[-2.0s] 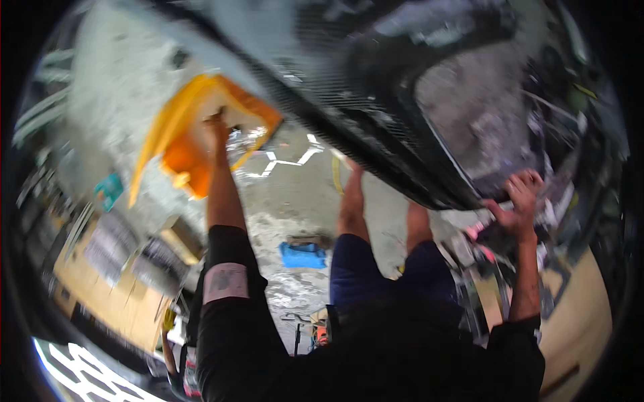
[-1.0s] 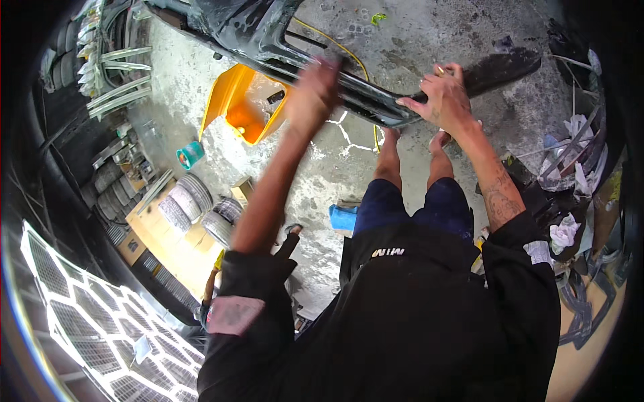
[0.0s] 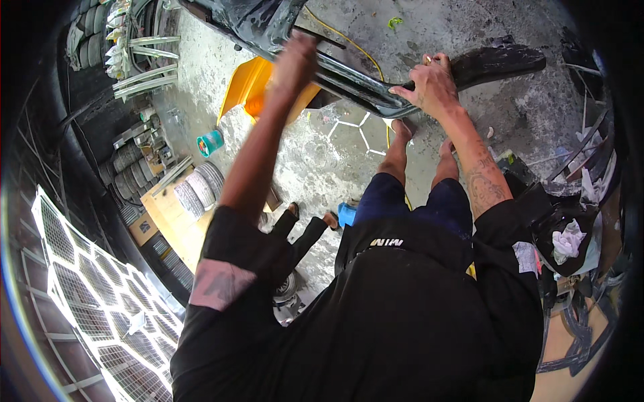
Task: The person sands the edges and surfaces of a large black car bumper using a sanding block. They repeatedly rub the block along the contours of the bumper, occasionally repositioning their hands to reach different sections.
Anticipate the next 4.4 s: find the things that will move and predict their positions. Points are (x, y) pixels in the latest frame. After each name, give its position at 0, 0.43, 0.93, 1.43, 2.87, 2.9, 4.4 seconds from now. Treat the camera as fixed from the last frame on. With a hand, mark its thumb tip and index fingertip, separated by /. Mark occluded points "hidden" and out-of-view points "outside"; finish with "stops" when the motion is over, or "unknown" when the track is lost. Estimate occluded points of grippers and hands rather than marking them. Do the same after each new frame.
black sanding block: (307, 37) (335, 50) (340, 47) (341, 49) (317, 48) (304, 41) (376, 84)
left hand: (312, 55)/(313, 50) (328, 60)/(330, 55) (339, 66)/(341, 56) (343, 68)/(346, 57) (330, 67)/(332, 57) (312, 54)/(315, 46) (362, 97)/(364, 81)

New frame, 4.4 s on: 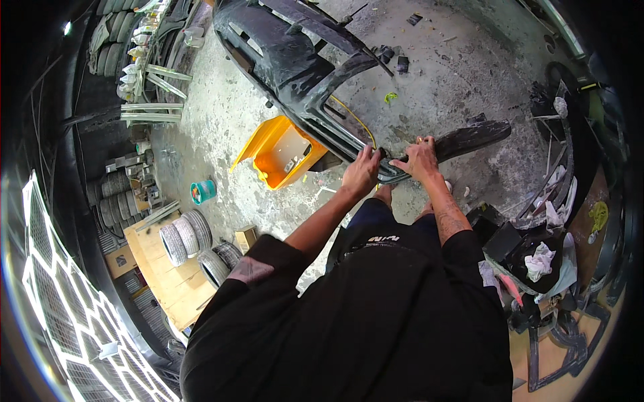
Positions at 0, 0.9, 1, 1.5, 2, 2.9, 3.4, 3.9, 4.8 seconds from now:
black sanding block: (378, 153) (347, 124) (379, 149) (315, 106) (369, 159) (306, 156) (276, 150) (341, 129) (374, 149)
left hand: (367, 164)/(370, 150) (347, 136)/(350, 127) (369, 150)/(374, 140) (330, 129)/(332, 119) (368, 168)/(371, 158) (304, 147)/(307, 147) (271, 146)/(281, 145) (339, 135)/(343, 128) (365, 150)/(368, 139)
right hand: (392, 163)/(408, 158) (387, 162)/(404, 155) (394, 165)/(411, 159) (382, 161)/(398, 152) (395, 164)/(412, 157) (423, 175)/(435, 165) (406, 171)/(418, 161) (369, 150)/(379, 141) (393, 167)/(405, 157)

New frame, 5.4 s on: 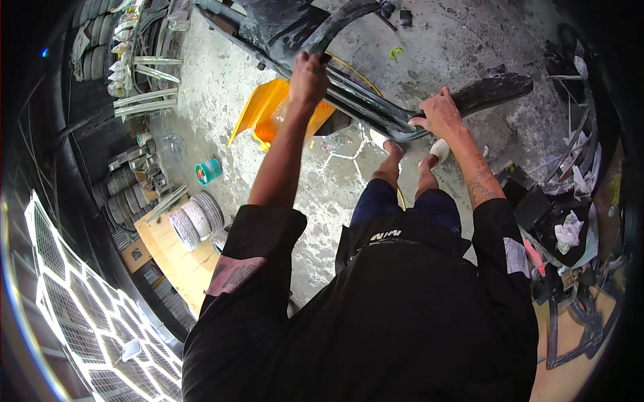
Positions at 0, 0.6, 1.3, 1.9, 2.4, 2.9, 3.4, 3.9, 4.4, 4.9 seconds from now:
black sanding block: (321, 59) (310, 89) (362, 79) (372, 87) (379, 89) (360, 67) (370, 83) (313, 84) stops
left hand: (323, 64)/(324, 58) (310, 94)/(307, 85) (358, 90)/(360, 81) (368, 97)/(377, 86) (378, 97)/(380, 91) (360, 78)/(361, 70) (366, 92)/(371, 88) (317, 86)/(312, 80) (322, 85)/(314, 79) (323, 86)/(316, 80)
right hand: (413, 123)/(426, 111) (336, 127)/(339, 92) (388, 114)/(405, 110) (385, 113)/(402, 111) (386, 113)/(403, 109) (381, 117)/(398, 114) (384, 115)/(401, 113) (387, 116)/(400, 109) (388, 124)/(375, 89) (416, 137)/(394, 105)

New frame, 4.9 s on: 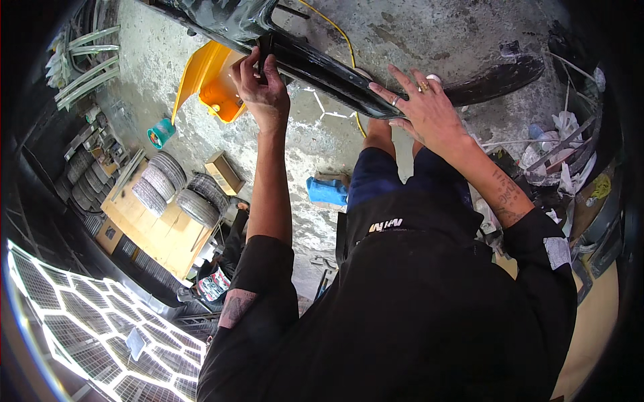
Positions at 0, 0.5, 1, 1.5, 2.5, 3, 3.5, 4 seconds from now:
black sanding block: (264, 54) (264, 53) (346, 55) (379, 84) (329, 56) (293, 29) (224, 75) (257, 71)
left hand: (272, 57)/(261, 50) (273, 57)/(262, 50) (344, 67)/(346, 55) (370, 90)/(379, 80) (324, 66)/(331, 50) (291, 48)/(298, 32) (219, 76)/(224, 73) (259, 52)/(265, 52)
right hand: (397, 119)/(371, 82) (386, 120)/(365, 77) (403, 107)/(411, 95) (401, 105)/(407, 96) (407, 105)/(416, 96) (403, 106)/(411, 93) (311, 94)/(329, 42) (307, 97)/(339, 57)

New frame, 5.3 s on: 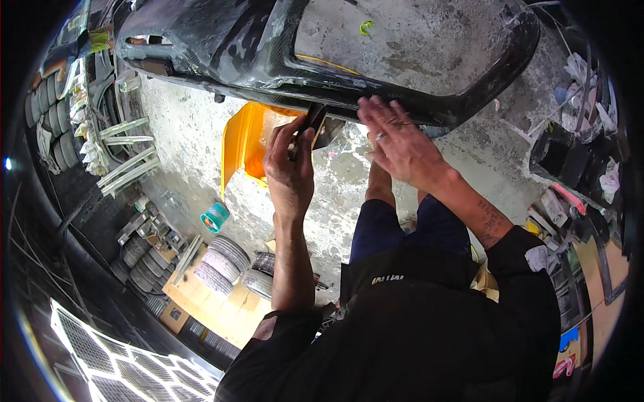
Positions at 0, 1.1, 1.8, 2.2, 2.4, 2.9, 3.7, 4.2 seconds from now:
black sanding block: (310, 125) (342, 73) (312, 54) (337, 69) (327, 59) (307, 49) (301, 49) (314, 45)
left hand: (310, 132)/(306, 118) (337, 85)/(346, 71) (311, 69)/(313, 58) (333, 84)/(335, 62) (333, 84)/(329, 66) (326, 80)/(326, 64) (321, 78)/(322, 63) (312, 63)/(315, 44)
right hand: (371, 151)/(364, 105) (360, 96)/(380, 83) (344, 90)/(362, 68) (348, 94)/(383, 85) (351, 95)/(385, 86) (336, 93)/(371, 78) (337, 95)/(369, 83) (341, 99)/(376, 88)

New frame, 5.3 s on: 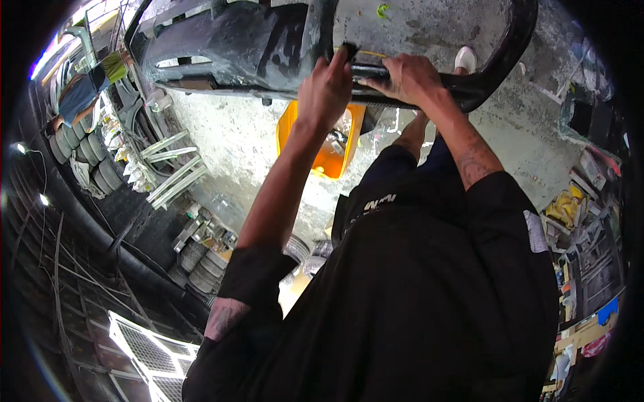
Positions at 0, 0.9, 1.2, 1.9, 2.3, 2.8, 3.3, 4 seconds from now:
black sanding block: (348, 50) (342, 57) (349, 46) (348, 47) (339, 66) (337, 51) (337, 50) (351, 32)
left hand: (348, 68)/(347, 51) (343, 71)/(346, 48) (346, 64)/(350, 47) (345, 63)/(349, 45) (334, 86)/(336, 62) (332, 71)/(329, 47) (333, 63)/(331, 43) (347, 50)/(347, 29)

